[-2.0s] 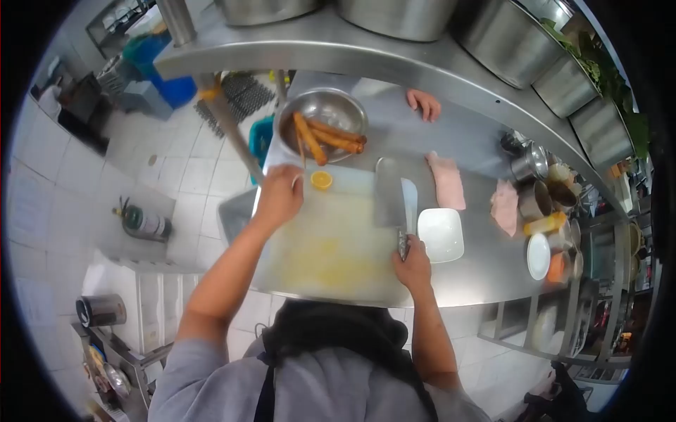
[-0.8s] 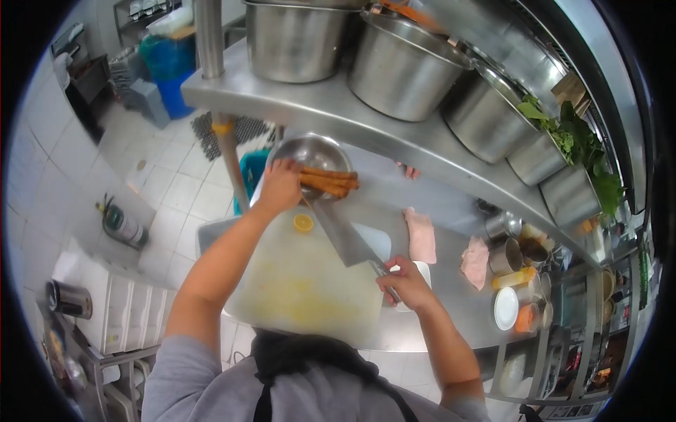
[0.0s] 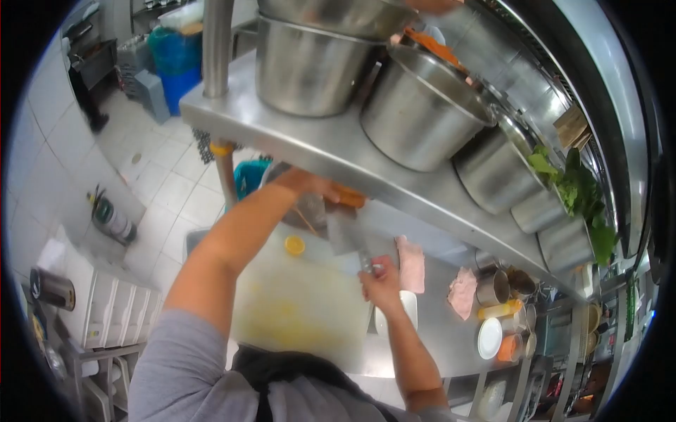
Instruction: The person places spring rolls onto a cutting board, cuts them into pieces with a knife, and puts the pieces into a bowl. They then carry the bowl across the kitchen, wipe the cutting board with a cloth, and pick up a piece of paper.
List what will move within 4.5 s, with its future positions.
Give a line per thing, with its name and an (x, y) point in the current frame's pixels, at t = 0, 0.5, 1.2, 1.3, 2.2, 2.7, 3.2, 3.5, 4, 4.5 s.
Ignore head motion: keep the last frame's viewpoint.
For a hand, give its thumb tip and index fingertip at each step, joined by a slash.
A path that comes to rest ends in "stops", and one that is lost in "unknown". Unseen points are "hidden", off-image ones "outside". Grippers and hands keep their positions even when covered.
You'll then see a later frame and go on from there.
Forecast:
steel cleaver: (348, 233) (350, 343) (394, 320) (384, 316) (361, 321) stops
bunch of fried spring rolls: (338, 194) (317, 307) (314, 314) (314, 314) (309, 322) (314, 324) (312, 316) stops
left hand: (345, 203)/(344, 182) (328, 312)/(324, 278) (271, 312)/(259, 287) (275, 313)/(262, 289) (319, 339)/(310, 304) (284, 294)/(282, 275) (311, 336)/(302, 294) (310, 333)/(301, 293) (252, 262)/(236, 241) (177, 259)/(156, 248)
right hand: (359, 273)/(371, 263) (386, 376)/(389, 363) (411, 369)/(417, 360) (399, 365)/(406, 355) (374, 366)/(382, 356) (373, 365)/(381, 356) (367, 364)/(375, 353) stops

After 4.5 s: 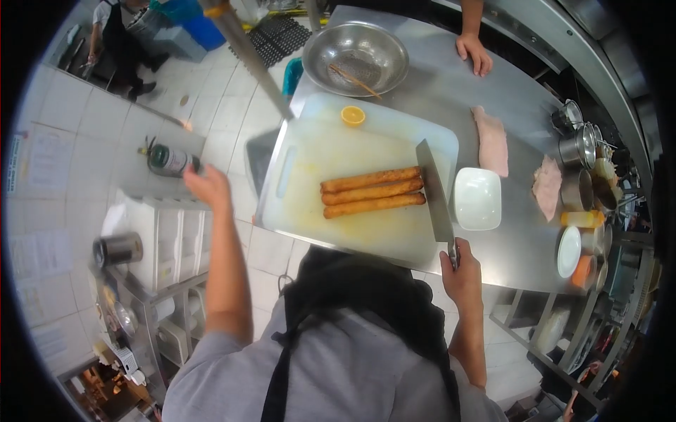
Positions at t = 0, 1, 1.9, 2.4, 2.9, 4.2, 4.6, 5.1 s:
steel cleaver: (436, 197) (439, 195) (452, 240) (447, 239) (403, 225) (383, 217) (379, 215) (378, 200)
bunch of fried spring rolls: (373, 192) (372, 192) (375, 191) (383, 209) (369, 208) (367, 205) (370, 204) (375, 201)
left hand: (221, 160)/(197, 157) (336, 192)/(328, 168) (382, 215)/(390, 170) (312, 173)/(307, 154) (349, 208)/(345, 180) (339, 174)/(340, 158) (362, 216)/(362, 186) (362, 218)/(366, 188)
right hand: (445, 254)/(455, 242) (448, 237)/(454, 236) (446, 283)/(449, 286) (451, 283)/(456, 277) (410, 273)/(417, 275) (387, 266)/(395, 270) (383, 264)/(393, 265) (386, 255)/(391, 250)

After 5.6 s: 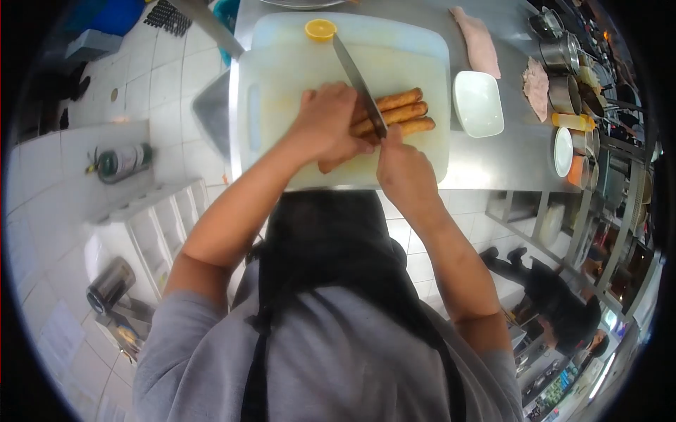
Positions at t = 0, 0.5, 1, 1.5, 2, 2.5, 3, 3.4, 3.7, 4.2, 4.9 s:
steel cleaver: (362, 90) (363, 91) (374, 96) (374, 98) (470, 147) (459, 145) (437, 129) (426, 119) (435, 140) (399, 75) (450, 99)
bunch of fried spring rolls: (372, 123) (369, 131) (371, 127) (373, 125) (388, 122) (389, 123) (388, 132) (386, 129) (384, 126) (386, 120) (375, 138)
left hand: (364, 141)/(353, 101) (256, 77)/(252, 108) (358, 177)/(351, 109) (358, 168)/(345, 105) (401, 154)/(391, 81) (413, 144)/(409, 84) (396, 126)/(387, 90) (401, 134)/(394, 98) (399, 130)/(393, 99) (400, 101)/(383, 84) (316, 94)/(307, 107)
right hand: (391, 152)/(394, 144) (393, 153)/(397, 145) (396, 135)/(406, 135) (396, 145)/(406, 144) (470, 192)/(475, 200) (462, 189)/(466, 194) (450, 182)/(456, 187) (445, 175)/(451, 175) (458, 193)/(462, 191) (424, 125)/(428, 119) (459, 151)/(461, 144)

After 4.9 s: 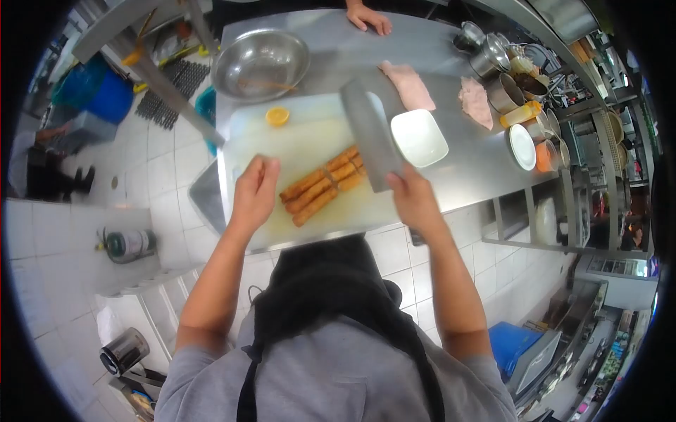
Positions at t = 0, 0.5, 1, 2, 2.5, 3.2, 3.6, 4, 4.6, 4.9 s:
steel cleaver: (374, 140) (407, 249) (397, 220) (481, 195) (482, 208) (482, 201) (391, 156) (354, 158) stops
bunch of fried spring rolls: (324, 186) (339, 180) (360, 170) (334, 187) stops
cut spring roll pieces: (344, 168) (362, 160) (377, 156) (433, 138) (422, 143) (418, 138) stops
left hand: (276, 163)/(273, 173) (375, 168)/(353, 129) (394, 165)/(374, 138) (444, 137)/(434, 131) (429, 128)/(431, 126) (417, 109)/(406, 127) (356, 128)/(356, 131) (361, 169)/(357, 159) (429, 156)/(428, 134) (427, 154)/(426, 133)
right hand: (393, 176)/(395, 171) (423, 272)/(417, 274) (426, 226)/(420, 229) (502, 215)/(501, 222) (501, 226)/(498, 233) (502, 222)/(499, 228) (445, 201)/(434, 170) (403, 192)/(396, 180) (445, 133)/(441, 131) (449, 126)/(445, 124)

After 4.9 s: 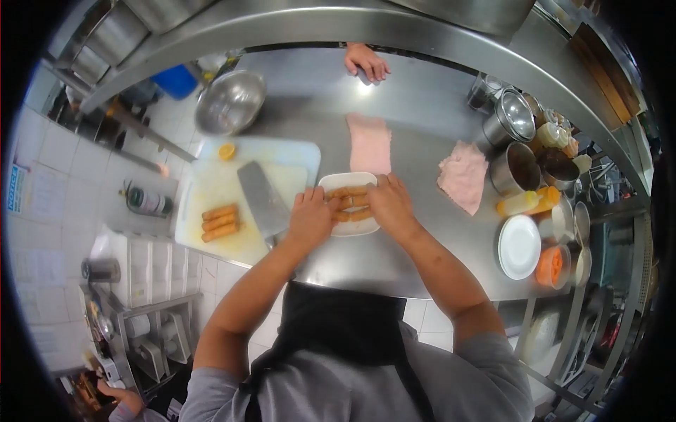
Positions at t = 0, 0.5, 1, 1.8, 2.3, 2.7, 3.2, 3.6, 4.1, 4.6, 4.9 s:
steel cleaver: (265, 205) (265, 205) (265, 205) (263, 201) (256, 220) (221, 225) (213, 234) (221, 213) (213, 189) (258, 202) (259, 200)
bunch of fried spring rolls: (220, 223) (220, 223) (223, 220) (207, 224) (201, 221) (195, 225) (204, 220) (204, 213) (192, 218) (197, 219) (205, 220)
left hand: (335, 223)/(339, 201) (343, 224)/(333, 206) (236, 217)/(221, 225) (206, 250)/(194, 204) (201, 230)/(190, 204) (196, 228)/(192, 214) (204, 230)/(201, 213) (206, 227)/(204, 211) (165, 218)/(161, 208) (196, 244)/(188, 218) (207, 251)/(197, 226)
right hand: (375, 199)/(373, 195) (371, 217)/(373, 205) (364, 213)/(364, 193) (260, 245)/(265, 222) (250, 253)/(257, 250) (216, 259)/(223, 257) (208, 267)/(214, 267) (216, 242)/(223, 240) (204, 217)/(212, 216) (255, 243)/(254, 227) (219, 233)/(209, 211)

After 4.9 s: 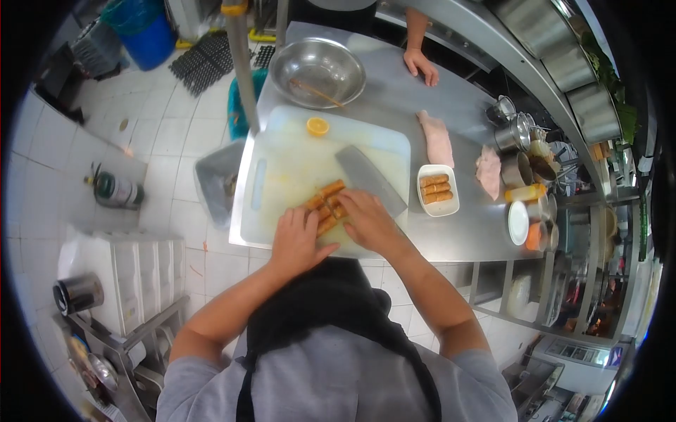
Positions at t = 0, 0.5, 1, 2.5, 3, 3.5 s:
bunch of fried spring rolls: (325, 208) (328, 217) (418, 205) (442, 189) stops
left hand: (336, 245)/(321, 216) (331, 241)/(320, 215) (418, 215)/(422, 185) (330, 216)/(319, 190) (380, 201)/(382, 178) (441, 191)/(436, 171)
right hand: (349, 222)/(340, 196) (348, 226)/(335, 209) (434, 207)/(433, 198) (415, 197)/(413, 182) (407, 196)/(404, 182) (477, 192)/(481, 181)

